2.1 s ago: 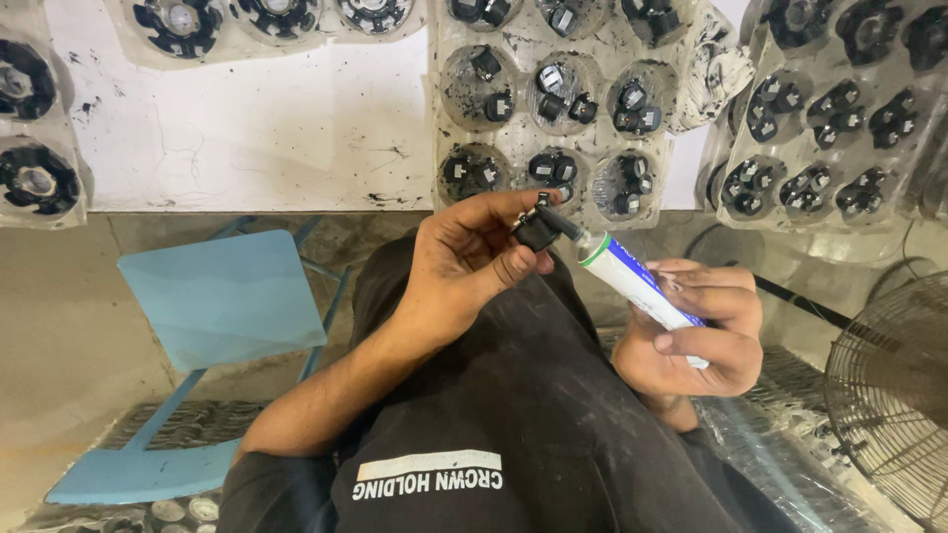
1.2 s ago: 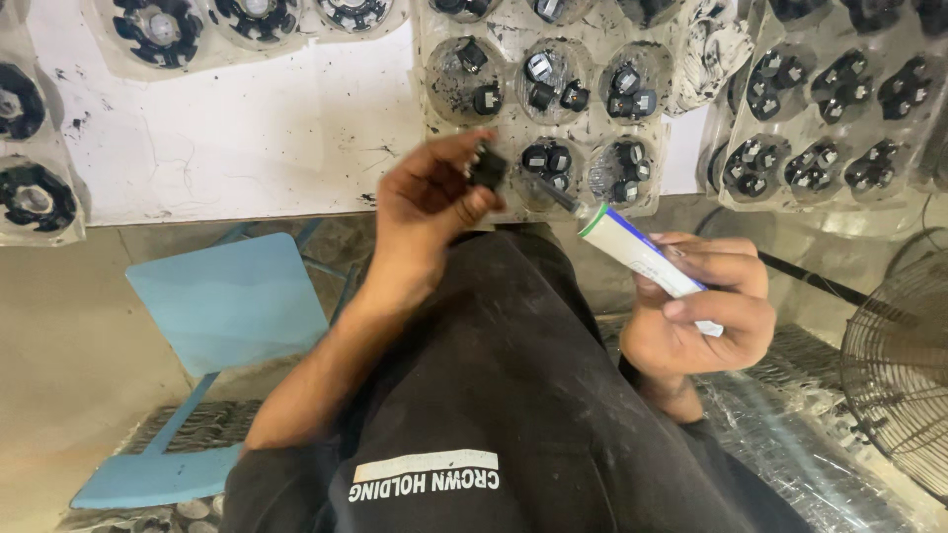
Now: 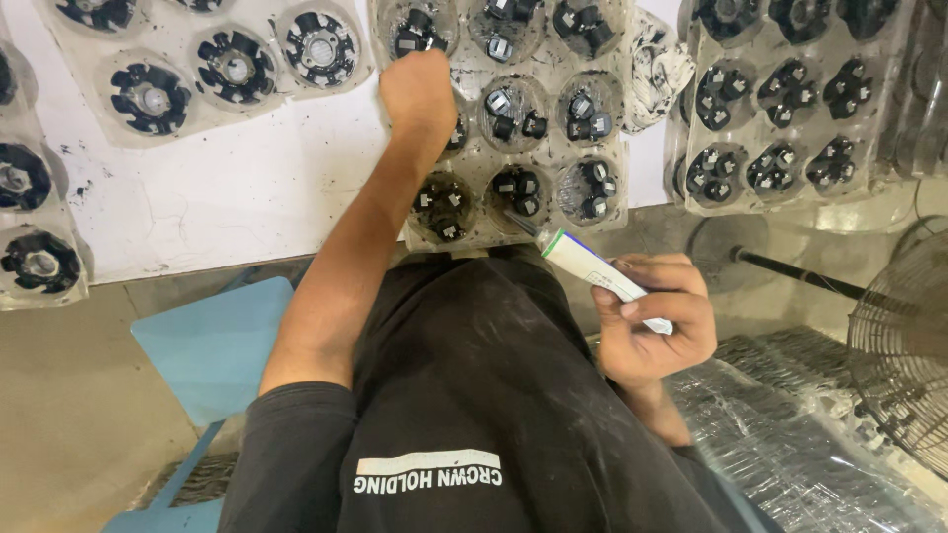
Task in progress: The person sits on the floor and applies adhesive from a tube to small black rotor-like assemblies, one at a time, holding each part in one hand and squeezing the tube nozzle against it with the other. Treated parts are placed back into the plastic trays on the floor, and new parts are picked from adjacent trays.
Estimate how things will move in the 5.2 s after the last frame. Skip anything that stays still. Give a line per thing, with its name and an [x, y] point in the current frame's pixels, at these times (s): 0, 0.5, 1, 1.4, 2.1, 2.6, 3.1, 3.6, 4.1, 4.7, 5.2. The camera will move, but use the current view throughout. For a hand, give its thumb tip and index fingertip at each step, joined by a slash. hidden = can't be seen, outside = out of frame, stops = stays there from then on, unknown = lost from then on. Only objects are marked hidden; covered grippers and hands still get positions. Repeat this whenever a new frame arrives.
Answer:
white and blue adhesive tube: [595, 272] [638, 261] [611, 295] [596, 293] [593, 291] [584, 282] [592, 284] [592, 282] [657, 255] [749, 216] [818, 179]
small black pickup coil: [428, 104] [420, 114] [414, 124] stops
small black pickup coil: hidden [434, 86] [464, 231] [461, 229] [457, 224] [466, 220] [484, 240] [479, 240] [418, 120] [443, 93] [480, 83]
left hand: [428, 86]/[435, 83] [435, 79]/[434, 72] [477, 244]/[458, 190] [460, 251]/[462, 191] [467, 252]/[462, 185] [486, 249]/[474, 187] [488, 264]/[491, 209] [473, 259]/[490, 213] [433, 143]/[411, 104] [462, 99]/[425, 105] [519, 131]/[511, 113]
right hand: [597, 281]/[634, 301] [648, 281]/[686, 286] [618, 304]/[661, 326] [595, 294]/[636, 324] [594, 286]/[634, 326] [584, 284]/[631, 317] [596, 283]/[638, 320] [596, 278]/[636, 319] [653, 264]/[702, 290] [754, 230]/[804, 248] [829, 192]/[882, 204]

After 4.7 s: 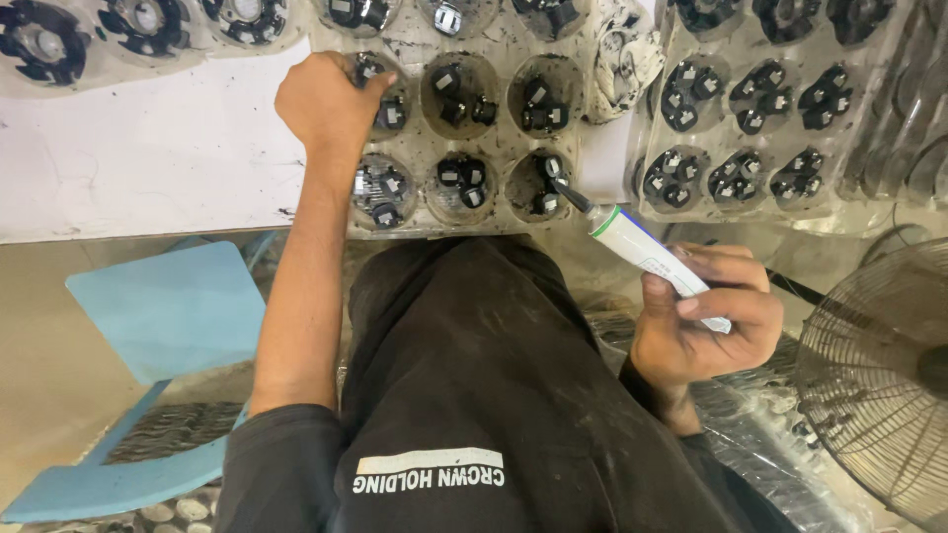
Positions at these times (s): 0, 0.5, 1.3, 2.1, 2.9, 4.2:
white and blue adhesive tube: [649, 256] [730, 221] [767, 228] [755, 239] [745, 228] [772, 218]
small black pickup coil: [453, 111] [450, 112] [612, 186] [627, 184] [623, 179] [597, 183]
left hand: [393, 78]/[351, 82] [458, 119]/[447, 99] [643, 202]/[629, 147] [642, 210]/[647, 144] [644, 201]/[630, 140] [592, 202]/[583, 163]
right hand: [650, 273]/[698, 297] [738, 236]/[788, 257] [775, 236]/[831, 250] [775, 233]/[806, 265] [770, 225]/[805, 254] [793, 220]/[833, 247]

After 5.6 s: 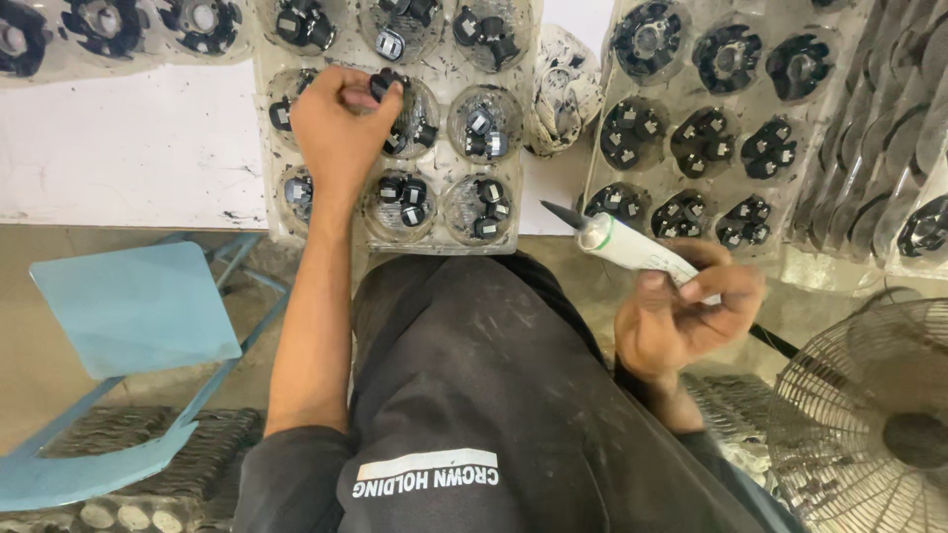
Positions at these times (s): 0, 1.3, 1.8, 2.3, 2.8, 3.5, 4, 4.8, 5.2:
white and blue adhesive tube: [637, 252] [366, 341] [333, 334] [326, 336] [324, 330] [318, 309] [308, 335] [315, 316] [461, 319]
small black pickup coil: [385, 86] [127, 284] [127, 263] [109, 290] [131, 284] [147, 261] [107, 251] [162, 235] [318, 96]
left hand: [392, 95]/[368, 92] [219, 287]/[178, 229] [219, 279]/[176, 217] [173, 305]/[181, 238] [179, 304]/[200, 243] [174, 278]/[201, 224] [186, 260]/[112, 226] [222, 245]/[147, 214] [330, 114]/[315, 77]
right hand: [651, 269]/[695, 280] [373, 336]/[402, 387] [344, 330]/[364, 385] [314, 343]/[365, 381] [321, 331]/[359, 374] [322, 318]/[361, 365] [309, 341]/[341, 387] [338, 326]/[347, 371] [449, 344]/[505, 378]

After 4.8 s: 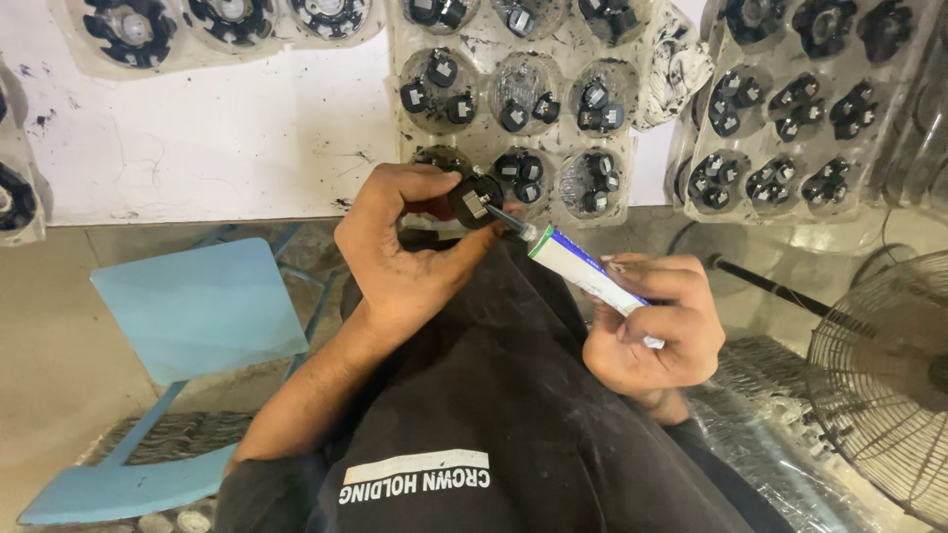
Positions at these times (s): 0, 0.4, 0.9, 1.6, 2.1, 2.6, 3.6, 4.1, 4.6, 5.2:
white and blue adhesive tube: [584, 274] [728, 268] [768, 262] [843, 199] [835, 226] [830, 225] [820, 235] [846, 221] [838, 225] [829, 227]
small black pickup coil: [476, 201] [492, 72] [509, 83] [516, 73] [520, 65] stops
small black pickup coil: [547, 110] [547, 110] [547, 110] [585, 73] [716, 171] [727, 168] [717, 171] [719, 178] [736, 187] [723, 190]
left hand: [494, 212]/[443, 183] [501, 88]/[496, 52] [503, 83]/[527, 71] [590, 93]/[588, 54] [719, 185]/[702, 135] [723, 184]/[744, 130] [726, 192]/[738, 132] [740, 193]/[727, 142] [754, 205]/[745, 159] [735, 202]/[739, 167]
right hand: [607, 282]/[635, 320] [735, 289]/[774, 317] [776, 280]/[809, 309] [862, 219]/[882, 230] [838, 225]/[901, 247] [848, 226]/[881, 252] [844, 247]/[882, 263] [863, 224]/[896, 254] [858, 227]/[892, 257] [855, 227]/[892, 254]

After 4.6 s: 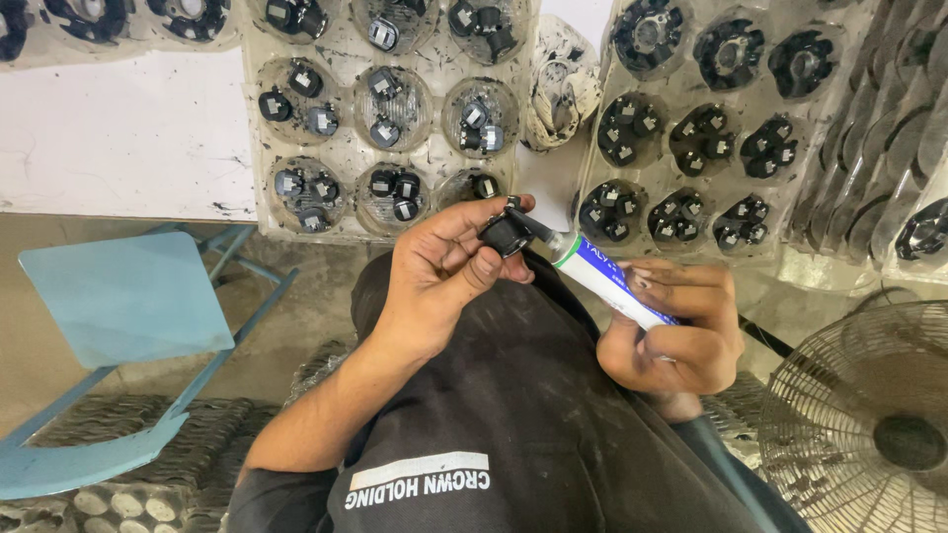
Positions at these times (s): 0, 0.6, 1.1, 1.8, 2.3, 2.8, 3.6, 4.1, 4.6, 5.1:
white and blue adhesive tube: [607, 281] [599, 283] [630, 262] [623, 252] [509, 226] [342, 212] [341, 208] [550, 214] [609, 215] [655, 207]
small black pickup coil: [505, 231] [498, 232] [355, 102] [414, 111] stops
small black pickup coil: [382, 182] [382, 182] [382, 182] [382, 182] [382, 182] [382, 182] [382, 182] [382, 182] [380, 181] [404, 174]
clear plastic tray of stators: [96, 22] [96, 22] [96, 22] [96, 22] outside outside [27, 22] [59, 48] stops
left hand: [492, 254]/[509, 201] [477, 249]/[508, 209] [364, 116]/[336, 81] [407, 121]/[391, 85] [166, 58]/[162, 21] [147, 61]/[156, 52] [108, 186]/[99, 159] [325, 155]/[317, 135] [377, 198]/[380, 180] [418, 191]/[386, 161]
right hand: [630, 286]/[652, 324] [628, 285]/[653, 320] [633, 270]/[682, 309] [617, 259]/[667, 289] [504, 234]/[552, 268] [342, 225]/[384, 257] [342, 219]/[387, 257] [539, 229]/[588, 268] [605, 222]/[655, 249] [659, 225]/[706, 237]

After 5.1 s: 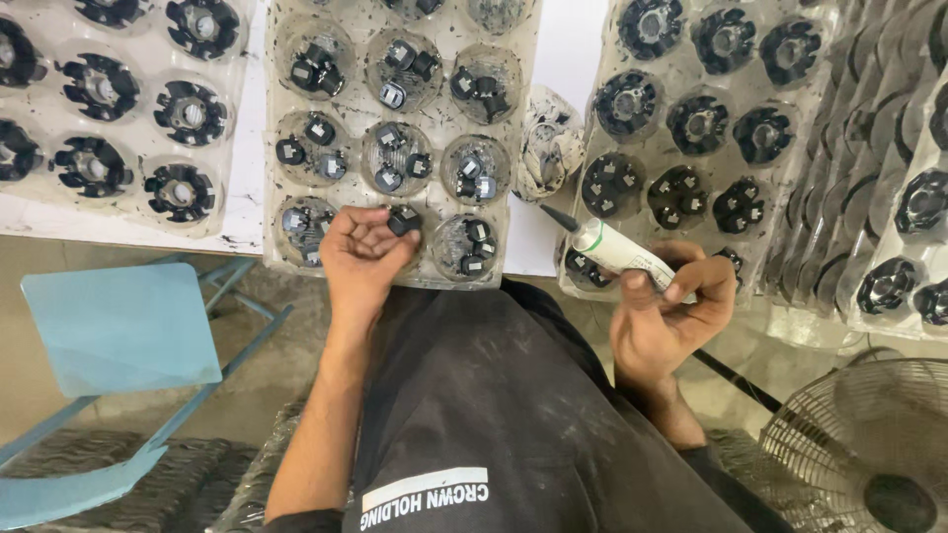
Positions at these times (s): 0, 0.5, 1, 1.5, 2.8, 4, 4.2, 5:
white and blue adhesive tube: [625, 258] [620, 308] [608, 312] [593, 308] [608, 305] [631, 275] [622, 275] [616, 274]
small black pickup coil: [403, 221] [478, 236] [475, 248] [479, 250] [503, 262] [345, 216] [372, 239] [383, 234]
left hand: [415, 236]/[387, 208] [495, 257]/[478, 217] [480, 265]/[465, 214] [490, 273]/[471, 216] [502, 288]/[504, 237] [361, 229]/[342, 200] [370, 255]/[364, 227] [409, 260]/[380, 254]
right hand: [628, 274]/[670, 286] [622, 312]/[676, 336] [609, 311]/[654, 342] [617, 298]/[638, 338] [625, 294]/[656, 335] [629, 280]/[682, 311] [618, 283]/[673, 311] [613, 284]/[666, 310]

